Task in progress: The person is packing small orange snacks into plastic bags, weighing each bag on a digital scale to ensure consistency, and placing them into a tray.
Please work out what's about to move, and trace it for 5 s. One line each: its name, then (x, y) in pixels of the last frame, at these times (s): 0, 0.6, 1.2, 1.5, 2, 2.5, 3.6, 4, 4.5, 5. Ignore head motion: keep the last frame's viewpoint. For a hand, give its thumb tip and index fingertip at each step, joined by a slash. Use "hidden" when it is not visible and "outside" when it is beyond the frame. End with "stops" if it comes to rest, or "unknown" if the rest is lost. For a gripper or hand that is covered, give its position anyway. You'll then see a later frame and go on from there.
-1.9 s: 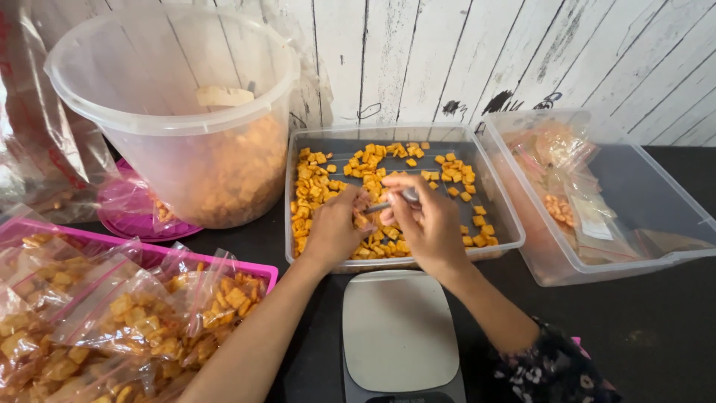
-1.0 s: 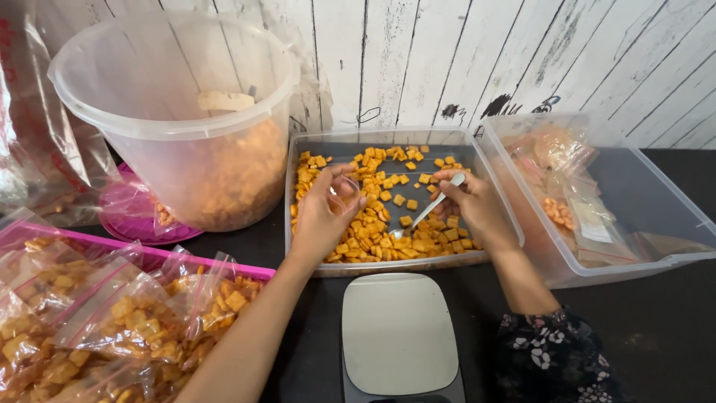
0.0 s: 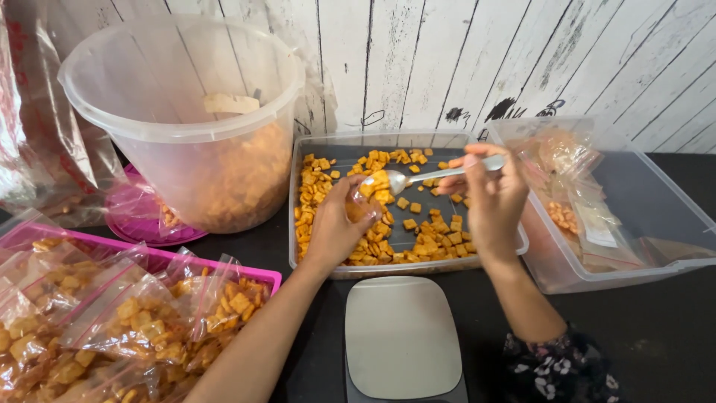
metal spoon: (434, 175) (430, 174) (431, 191) (431, 199) (431, 211) stops
small zip bag of orange snacks: (361, 208) (354, 210) (379, 220) (401, 267) (407, 337) (407, 338) outside hidden hidden hidden
left hand: (381, 216)/(367, 178) (374, 206)/(364, 175) (372, 200)/(394, 157) (405, 245)/(410, 222) (371, 289)/(380, 263) (374, 281)/(375, 260) outside (79, 326)/outside (362, 201)/(341, 168) (361, 213)/(340, 186)
right hand: (471, 158)/(469, 152) (480, 162)/(481, 153) (402, 206)/(397, 178) (416, 237)/(417, 228) (425, 279)/(423, 268) (450, 253)/(447, 250) (387, 195)/(384, 192) (392, 195)/(389, 192) (522, 163)/(526, 146) (544, 205)/(522, 152)

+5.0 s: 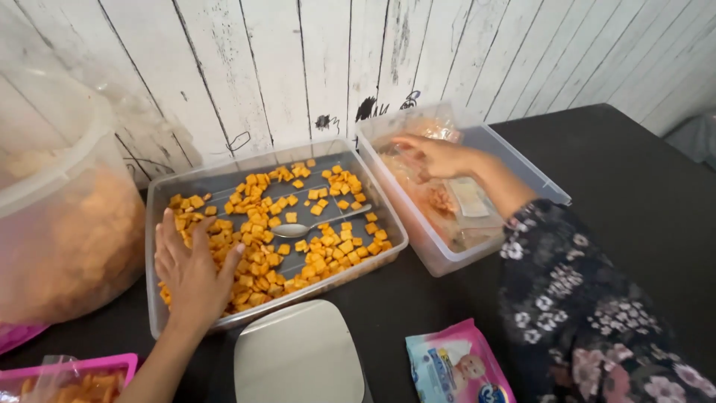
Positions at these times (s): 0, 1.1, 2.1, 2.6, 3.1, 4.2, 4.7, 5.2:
clear plastic pack of empty zip bags: (431, 151) (420, 159) (434, 170) (436, 169) (457, 164) (413, 159) (412, 172) (412, 172)
left hand: (242, 246)/(212, 223) (249, 251)/(229, 231) (252, 258)/(233, 235) (252, 259)/(234, 235) (255, 260)/(238, 236) (281, 262)/(264, 223) (288, 267)/(279, 221) (265, 246)/(235, 208)
right hand: (418, 192)/(388, 146) (428, 154)/(421, 150) (468, 159)/(461, 163) (471, 178)/(463, 179) (487, 136)/(491, 138) (439, 136)/(443, 145) (273, 248)/(258, 206) (300, 213)/(300, 178)

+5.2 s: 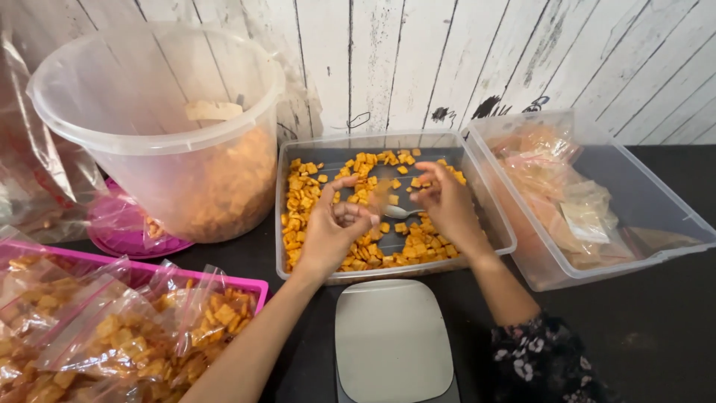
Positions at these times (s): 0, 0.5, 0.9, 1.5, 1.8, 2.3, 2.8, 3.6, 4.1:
metal spoon: (412, 212) (412, 212) (412, 212) (412, 212) (412, 212) (419, 194) (407, 208) (415, 172) (399, 206)
small zip bag of orange snacks: (375, 197) (358, 202) (366, 214) (365, 220) (346, 214) (341, 214) (343, 215) (352, 213) (343, 213)
left hand: (381, 220)/(358, 181) (380, 218)/(360, 183) (355, 215)/(352, 179) (389, 236)/(387, 206) (359, 223)/(357, 201) (350, 223)/(348, 203) (352, 224)/(349, 202) (367, 230)/(356, 199) (352, 214)/(347, 193)
right hand: (411, 198)/(417, 165) (381, 205)/(373, 202) (387, 229)/(372, 230) (387, 221)/(382, 236) (451, 210)/(436, 194) (442, 172)/(444, 169) (432, 184)/(426, 179) (452, 156)/(449, 149) (411, 188)/(407, 185)

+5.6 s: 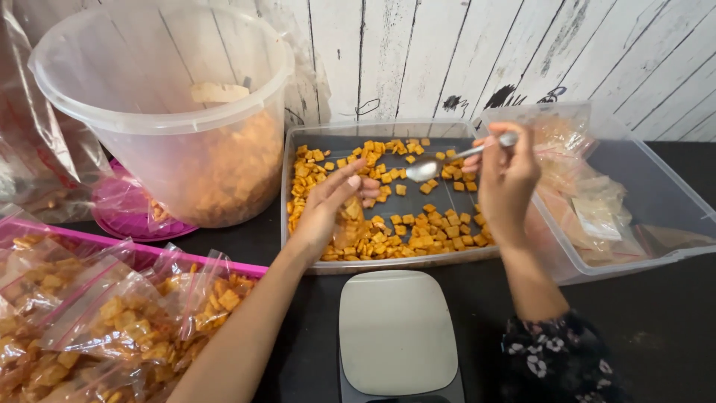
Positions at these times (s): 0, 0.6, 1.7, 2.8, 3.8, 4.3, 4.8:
metal spoon: (459, 156) (419, 200) (447, 159) (411, 203) stops
small zip bag of orange snacks: (349, 219) (355, 216) (362, 204) (369, 222) (383, 208) (384, 217) (402, 265)
left hand: (356, 179)/(365, 160) (378, 226)/(371, 181) (388, 214)/(364, 157) (363, 174)/(403, 177) (394, 190)/(391, 181) (396, 191)/(389, 187) (408, 252)/(404, 242)
right hand: (493, 139)/(491, 132) (443, 173)/(440, 165) (496, 143)/(499, 130) (445, 176)/(462, 145) (393, 183)/(397, 178) (385, 198)/(386, 194) (403, 240)/(404, 234)

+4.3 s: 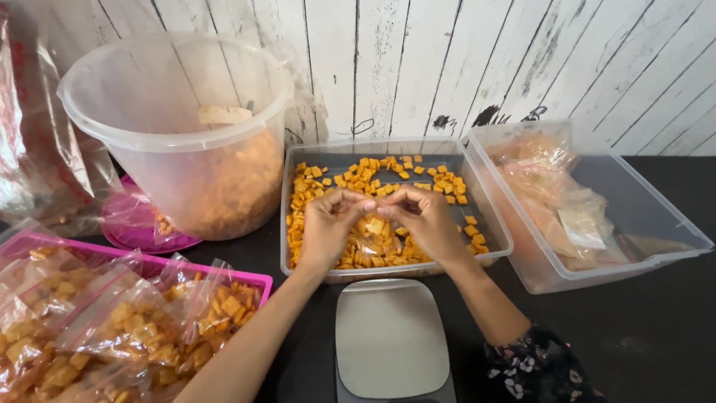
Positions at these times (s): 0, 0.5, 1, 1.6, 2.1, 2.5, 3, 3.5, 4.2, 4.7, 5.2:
metal spoon: (402, 217) (402, 217) (402, 217) (402, 217) (402, 217) (402, 217) (402, 217) (402, 217) (402, 202) (426, 175) (417, 184)
small zip bag of orange snacks: (375, 229) (393, 274) (392, 342) (393, 341) (393, 341) (387, 289) (362, 218) (358, 215) (351, 217) (348, 219) (359, 217)
left hand: (386, 204)/(379, 201) (397, 261)/(393, 252) (371, 305)/(376, 286) (366, 302)/(370, 282) (374, 316)/(381, 291) (400, 274)/(397, 239) (386, 237)/(380, 211) (351, 207)/(362, 203) (347, 213)/(344, 209) (342, 212)/(341, 199) (349, 216)/(344, 209)
right hand: (375, 211)/(376, 207) (392, 250)/(393, 244) (412, 291)/(411, 285) (430, 268)/(427, 268) (423, 276)/(420, 274) (396, 274)/(395, 269) (371, 217)/(370, 201) (415, 202)/(412, 194) (419, 187)/(416, 184) (465, 151)/(459, 150) (449, 163)/(441, 161)

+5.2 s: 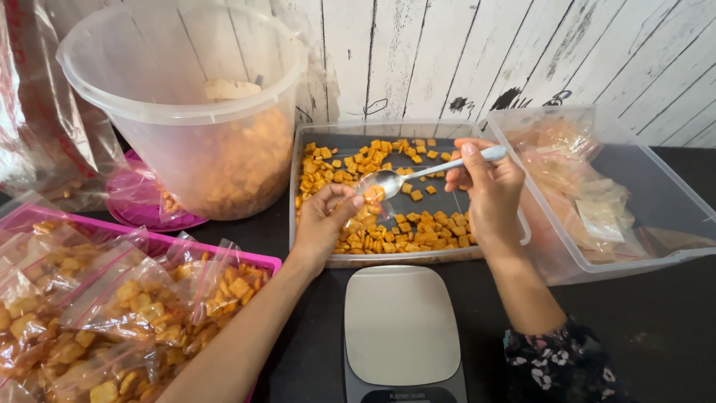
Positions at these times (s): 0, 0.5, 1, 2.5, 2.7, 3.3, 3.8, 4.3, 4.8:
metal spoon: (434, 169) (429, 196) hidden (400, 203) stops
small zip bag of orange snacks: (370, 203) (355, 195) (371, 203) (403, 349) (403, 349) (403, 349) (394, 296) (369, 235) (386, 261)
left hand: (361, 201)/(356, 193) (336, 185)/(335, 186) (361, 187)/(360, 180) (369, 300)/(372, 283) (371, 301)/(372, 284) (377, 313)/(380, 290) (391, 284)/(386, 250) (398, 262)/(390, 236) (384, 239)/(382, 231)
right hand: (469, 148)/(461, 146) (458, 169)/(472, 152) (384, 187)/(382, 189) (442, 270)/(440, 267) (445, 266)/(443, 260) (436, 276)/(433, 273) (418, 302)/(413, 261) (376, 230)/(373, 208) (387, 233)/(384, 224)

